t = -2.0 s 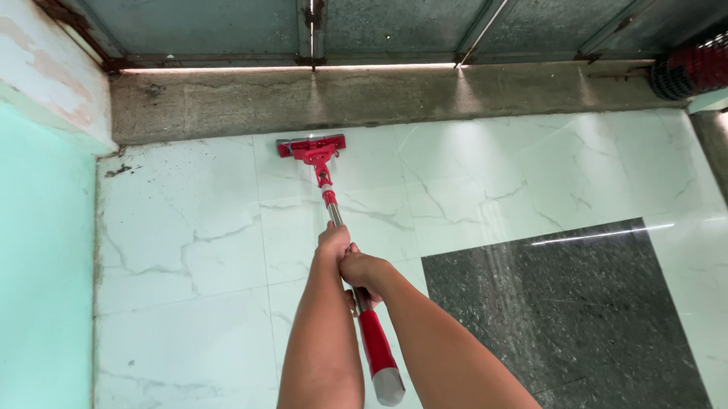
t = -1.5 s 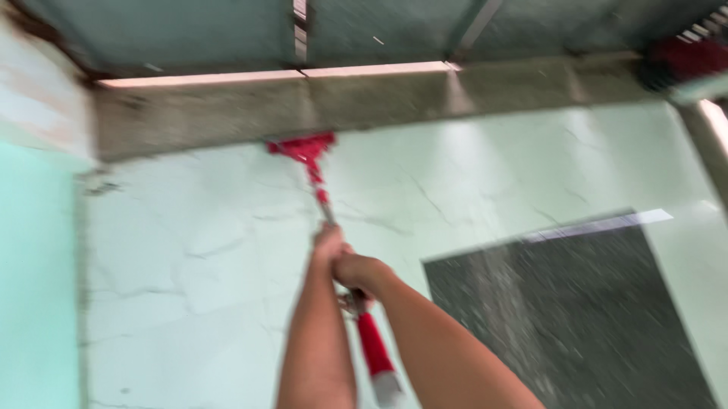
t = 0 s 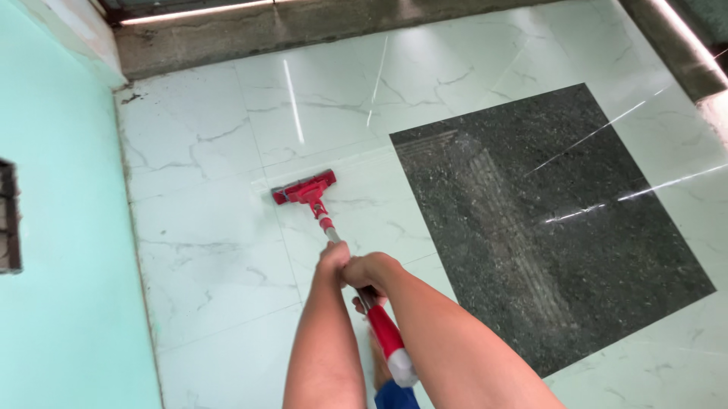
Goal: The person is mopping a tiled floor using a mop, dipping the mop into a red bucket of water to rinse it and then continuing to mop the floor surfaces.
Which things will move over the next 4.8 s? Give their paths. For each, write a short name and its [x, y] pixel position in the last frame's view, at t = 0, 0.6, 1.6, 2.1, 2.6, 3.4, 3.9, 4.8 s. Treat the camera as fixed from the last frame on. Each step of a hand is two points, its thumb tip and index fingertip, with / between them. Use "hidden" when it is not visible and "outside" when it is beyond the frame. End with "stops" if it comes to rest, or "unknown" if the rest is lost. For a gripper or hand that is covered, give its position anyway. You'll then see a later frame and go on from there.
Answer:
red sponge mop with metal pole: [332, 234] [370, 335] outside [393, 396] [382, 365] [316, 247] [303, 195] [267, 98]
left hand: [342, 248]/[336, 247] [378, 344]/[367, 329] outside/[389, 401] [399, 388]/[390, 377] [385, 361]/[378, 350] [329, 257]/[322, 254] [313, 211]/[307, 208] [283, 123]/[277, 124]
right hand: [340, 283]/[349, 288] outside outside outside outside [322, 285]/[332, 305] [300, 214]/[312, 232] [262, 97]/[270, 119]

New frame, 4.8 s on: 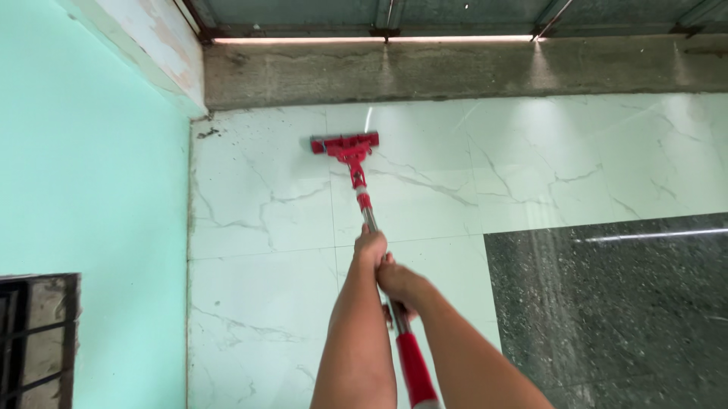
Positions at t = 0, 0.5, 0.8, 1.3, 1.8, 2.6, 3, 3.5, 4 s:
red sponge mop with metal pole: [370, 219] [359, 168] [357, 163] [359, 218] [367, 315] outside outside outside outside
left hand: [376, 234]/[366, 223] [366, 185]/[357, 176] [372, 186]/[362, 177] [368, 235]/[357, 218] [377, 306]/[367, 296] outside outside outside outside
right hand: [376, 257]/[379, 287] [360, 196]/[362, 217] [364, 190]/[362, 220] [364, 258]/[364, 290] [370, 389]/[374, 406] outside outside outside outside

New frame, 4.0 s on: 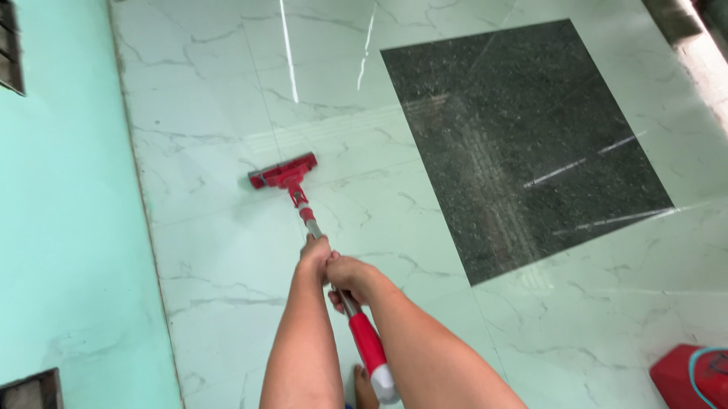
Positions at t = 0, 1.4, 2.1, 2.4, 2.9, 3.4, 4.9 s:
red sponge mop with metal pole: [313, 227] [224, 65] outside outside outside outside [222, 203]
left hand: [324, 234]/[317, 229] [240, 89]/[235, 93] [207, 10]/[204, 17] outside outside [192, 9]/[187, 20] [243, 223]/[240, 218]
right hand: [328, 257]/[327, 277] [222, 75]/[223, 84] outside outside outside outside [211, 233]/[216, 257]

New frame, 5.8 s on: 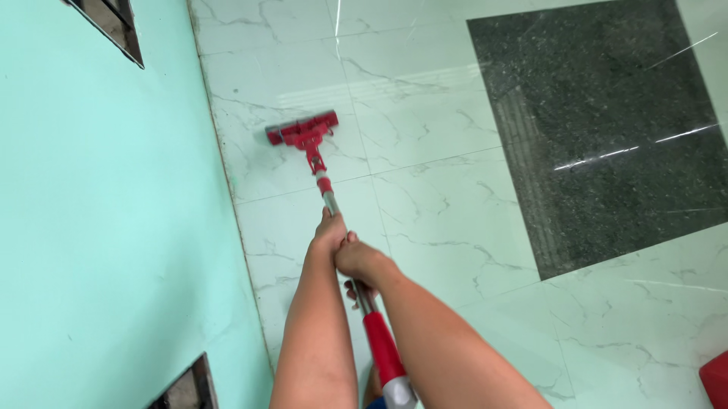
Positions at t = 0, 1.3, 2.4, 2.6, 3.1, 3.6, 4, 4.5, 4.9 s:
red sponge mop with metal pole: [331, 202] [263, 18] outside outside outside [262, 78] [274, 138] [295, 207] [300, 217]
left hand: [336, 213]/[324, 208] [277, 47]/[268, 51] outside outside [252, 5]/[242, 10] [275, 97]/[265, 96] [288, 156]/[275, 153] [308, 219]/[294, 211] [311, 226]/[297, 220]
right hand: [334, 247]/[342, 255] [258, 22]/[265, 44] outside outside outside/[243, 13] [252, 103]/[266, 125] [264, 181]/[283, 195] [293, 264]/[310, 274] [299, 271]/[313, 283]

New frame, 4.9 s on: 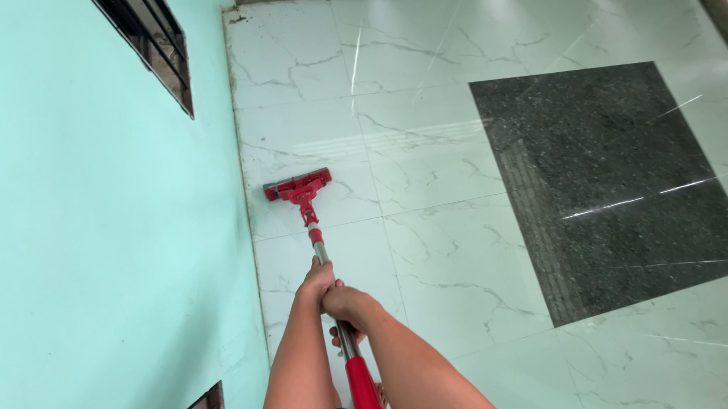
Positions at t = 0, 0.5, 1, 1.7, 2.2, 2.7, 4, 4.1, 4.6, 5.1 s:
red sponge mop with metal pole: [321, 252] [303, 213] [269, 145] [257, 77] [246, 22] [259, 11] [496, 49] [523, 63] [646, 112] outside
left hand: [329, 263]/[315, 257] [309, 228]/[302, 224] [279, 168]/[272, 168] [270, 110]/[262, 113] [255, 48]/[249, 55] [269, 32]/[262, 40] [494, 49]/[487, 69] [516, 55]/[508, 75] [640, 94]/[623, 109] outside
right hand: [319, 301]/[332, 315] [307, 248]/[310, 267] [260, 164]/[265, 183] [252, 86]/[255, 106] [240, 22]/[243, 43] [261, 18]/[269, 35] [514, 45]/[503, 65] [543, 64]/[531, 84] [687, 115]/[670, 142] outside

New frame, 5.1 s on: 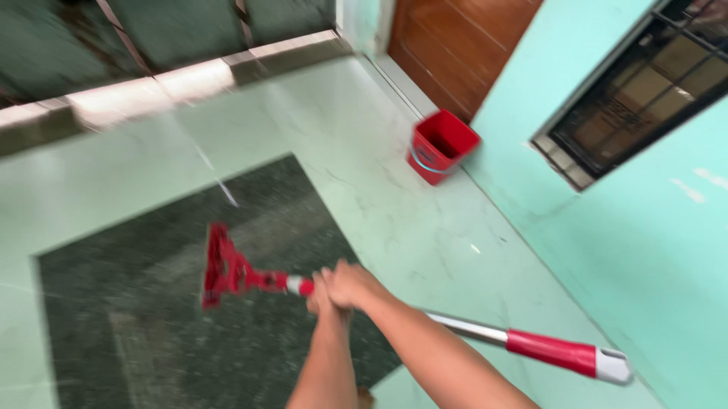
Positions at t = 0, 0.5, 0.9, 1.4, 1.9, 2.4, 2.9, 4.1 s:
red sponge mop with metal pole: [330, 291] [384, 183] [452, 133] [531, 109] [494, 114] [493, 105] [489, 103] [484, 115]
left hand: [321, 277]/[332, 284] [368, 169]/[377, 176] [438, 129]/[445, 139] [510, 109]/[519, 118] [483, 112]/[488, 127] [460, 120]/[463, 134] [446, 124]/[447, 138] [421, 135]/[425, 136]
right hand: [321, 268]/[342, 273] [382, 155]/[393, 165] [451, 108]/[455, 119] [527, 90]/[532, 96] [490, 105]/[490, 107] [467, 105]/[480, 104] [475, 101]/[480, 101] [468, 113]/[471, 110]

